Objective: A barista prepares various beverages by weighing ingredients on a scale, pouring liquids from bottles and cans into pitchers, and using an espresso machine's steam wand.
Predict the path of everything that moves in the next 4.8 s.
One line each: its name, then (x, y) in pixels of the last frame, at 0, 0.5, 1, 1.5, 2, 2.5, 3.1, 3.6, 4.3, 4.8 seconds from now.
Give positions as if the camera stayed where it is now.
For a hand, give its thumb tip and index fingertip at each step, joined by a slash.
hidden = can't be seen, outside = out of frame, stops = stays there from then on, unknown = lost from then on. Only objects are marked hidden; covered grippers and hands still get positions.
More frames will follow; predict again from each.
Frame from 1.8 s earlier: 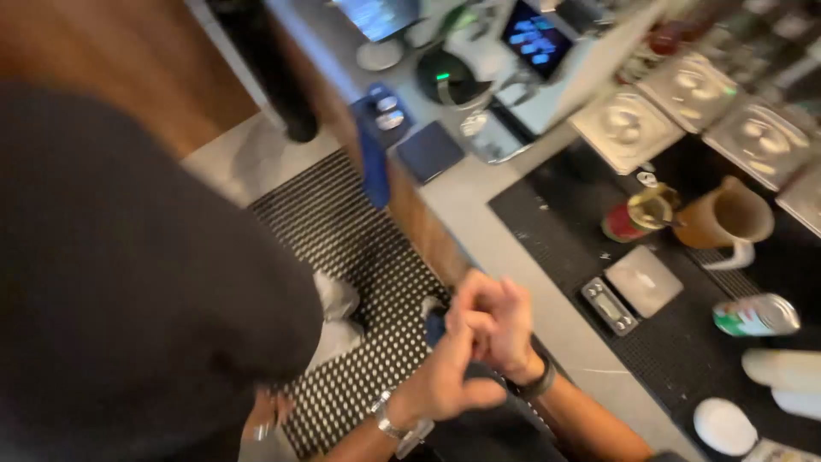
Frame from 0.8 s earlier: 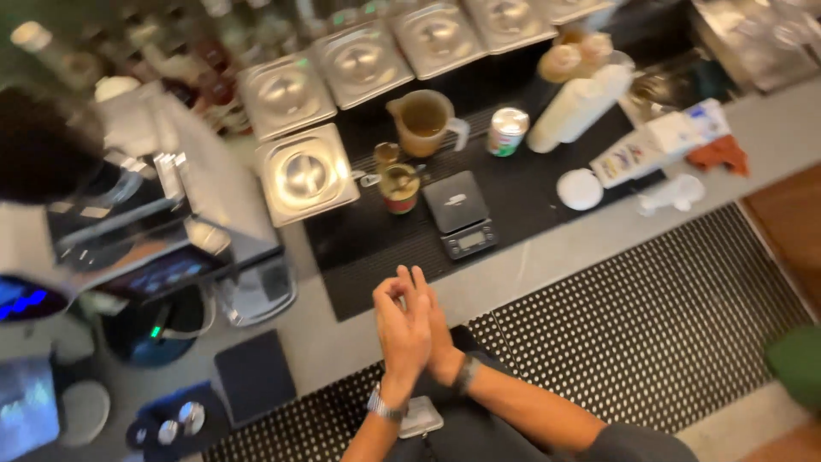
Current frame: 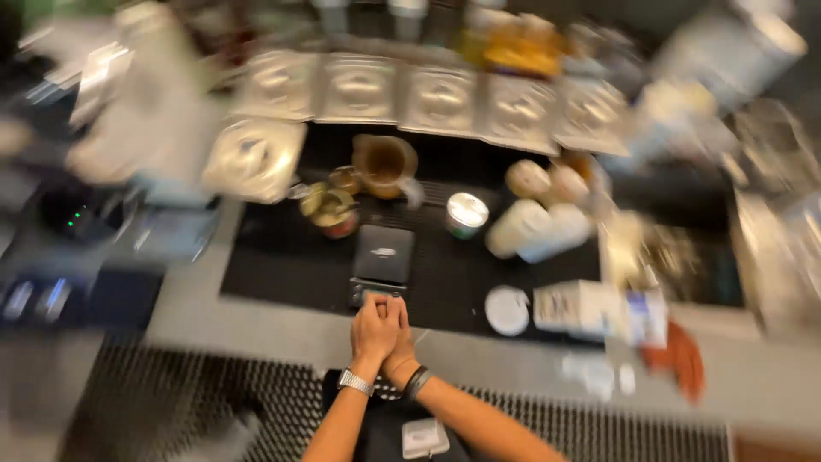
small steel pitcher: hidden hidden hidden hidden outside outside outside (390, 232) stops
left hand: (393, 297)/(384, 301) (339, 385)/(333, 399) outside outside unknown
right hand: (434, 318)/(435, 300) (364, 371)/(352, 366) outside outside outside outside outside (407, 253)/(412, 261) (534, 172)/(550, 152) unknown

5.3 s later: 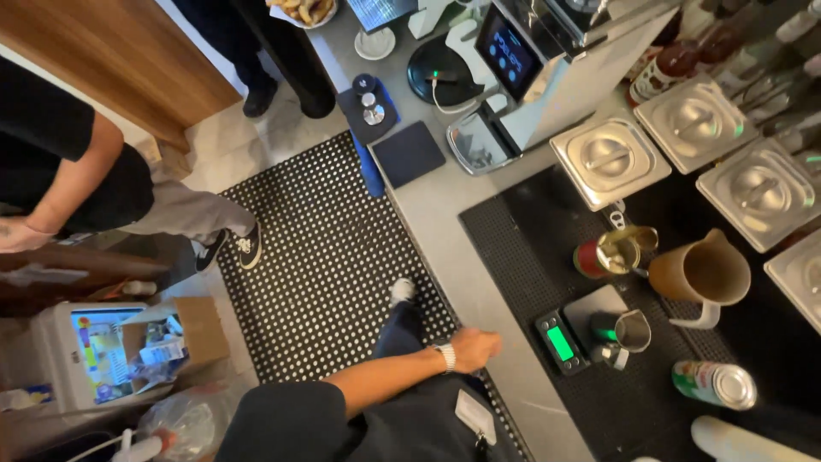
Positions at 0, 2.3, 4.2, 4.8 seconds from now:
plate of potato wedges: (303, 9) (182, 274) hidden hidden
left hand: (501, 348)/(495, 352) (335, 395)/(338, 397) (345, 390)/(347, 385) (375, 318)/(376, 318)
right hand: (731, 344)/(736, 353) (245, 256)/(232, 254) outside (799, 418)/outside

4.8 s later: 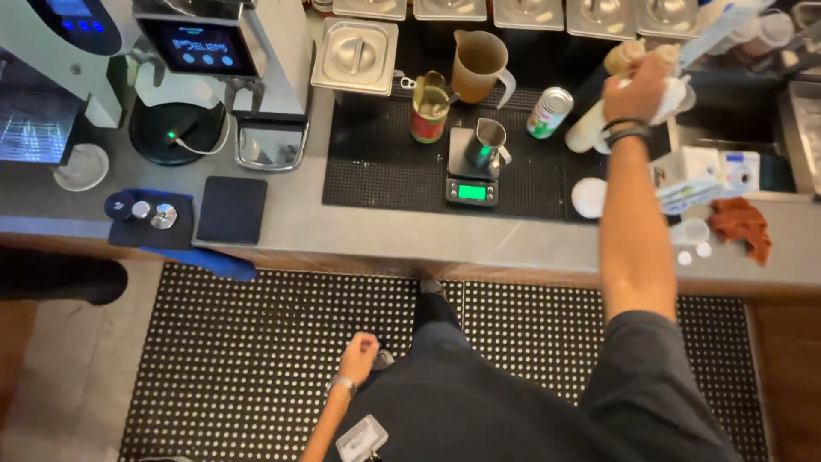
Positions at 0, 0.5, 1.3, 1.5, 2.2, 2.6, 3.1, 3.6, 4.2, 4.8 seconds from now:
dark syrup squeeze bottle: (600, 80) (600, 80) (581, 93) (574, 102) (582, 100) (579, 113) (577, 122) (571, 124) (565, 125) (596, 79)
left hand: (377, 344)/(377, 343) (461, 202)/(461, 202) (446, 201)/(443, 195) (449, 208)/(443, 200) (443, 208)/(439, 202) (442, 208)/(438, 203) (444, 208)/(438, 204) (473, 219)/(470, 212) (480, 229)/(487, 194) (480, 227)/(485, 193)
right hand: (616, 80)/(624, 69) (609, 68)/(622, 13) (542, 113)/(497, 97) (538, 118)/(490, 115) (540, 112)/(506, 95) (537, 120)/(507, 100) (538, 127)/(508, 106) (538, 127)/(506, 104) (543, 126)/(511, 90) (582, 95)/(575, 41)

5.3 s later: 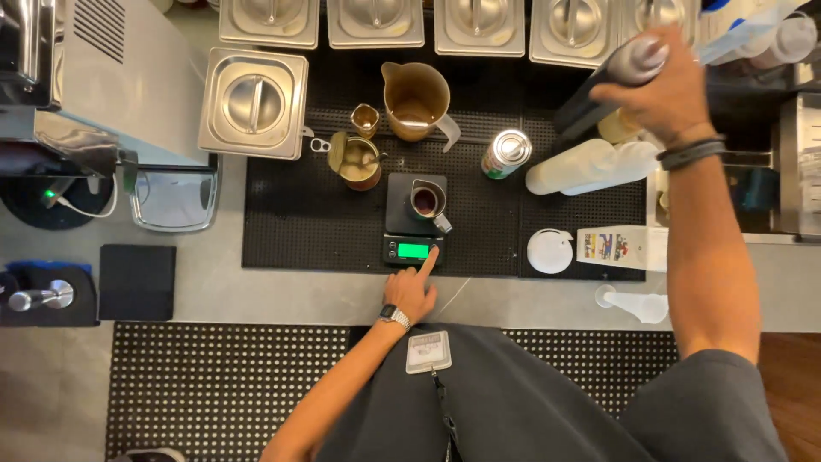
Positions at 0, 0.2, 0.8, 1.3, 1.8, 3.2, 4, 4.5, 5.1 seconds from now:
dark syrup squeeze bottle: (608, 87) (576, 118) (573, 130) stops
white squeeze bottle: (616, 167) (616, 167) (624, 166) (732, 217) (509, 228) (520, 217) (503, 242) (500, 239) (698, 202)
right hand: (595, 88)/(638, 46) (574, 127)/(599, 89) (612, 184)/(652, 140) (750, 196)/(755, 181) (487, 241)/(453, 191) (497, 230)/(456, 188) (472, 250)/(453, 197) (470, 247)/(453, 186) (695, 187)/(783, 191)

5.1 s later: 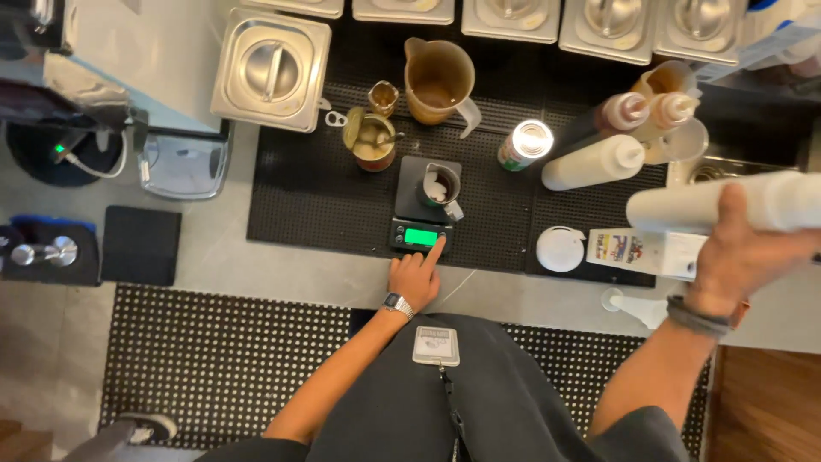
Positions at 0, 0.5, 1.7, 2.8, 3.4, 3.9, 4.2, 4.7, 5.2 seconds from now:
small steel pitcher: (439, 185) (439, 185) (441, 193) (220, 137) (216, 136) (221, 135) (242, 146) (394, 204) (437, 203)
white squeeze bottle: (725, 205) (635, 170) (647, 172) stops
metal measuring spoon: hidden hidden hidden (331, 109) (337, 96) (312, 119) (298, 150) (289, 93) (289, 93)
left hand: (431, 271)/(442, 238) (430, 272)/(441, 239) (467, 215)/(470, 222) (243, 167)/(230, 195) (231, 161)/(222, 190) (229, 158)/(222, 188) (245, 170)/(236, 198) (378, 223)/(359, 234) (400, 117)/(391, 104)
right hand: (724, 189)/(820, 199) (625, 163)/(671, 157) (460, 127)/(461, 151) (303, 108)/(315, 97) (296, 82)/(301, 84) (288, 103)/(282, 101) (273, 151)/(257, 139) (438, 82)/(454, 67) (484, 95)/(495, 75)

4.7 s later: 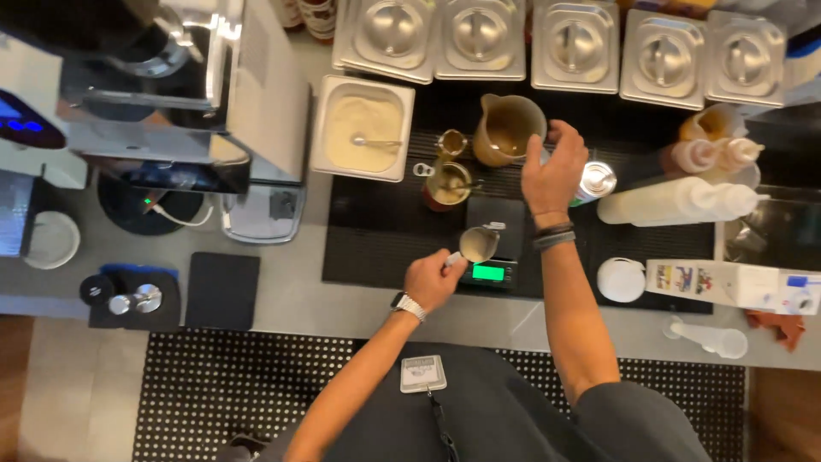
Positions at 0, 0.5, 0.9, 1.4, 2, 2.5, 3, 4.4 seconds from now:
small steel pitcher: (477, 244) (517, 242) stops
plastic jug of tea: (509, 130) (529, 129) (611, 122) (617, 171) (595, 199) (599, 199) (601, 201) (613, 211)
small measuring glass: (450, 144) (446, 144) (463, 129) (515, 184) (507, 200) (510, 198) (511, 200) (515, 203)
left hand: (461, 263)/(441, 273) (482, 164)/(475, 153) (482, 147)/(471, 102) (547, 213)/(543, 171) (522, 228)/(522, 188) (525, 228)/(526, 187) (526, 229)/(526, 191) (533, 233)/(534, 196)
right hand: (529, 135)/(545, 122) (560, 141)/(571, 124) (657, 129)/(673, 109) (677, 144)/(670, 130) (625, 169)/(615, 164) (629, 168)/(621, 162) (629, 172)/(622, 165) (642, 181)/(634, 174)

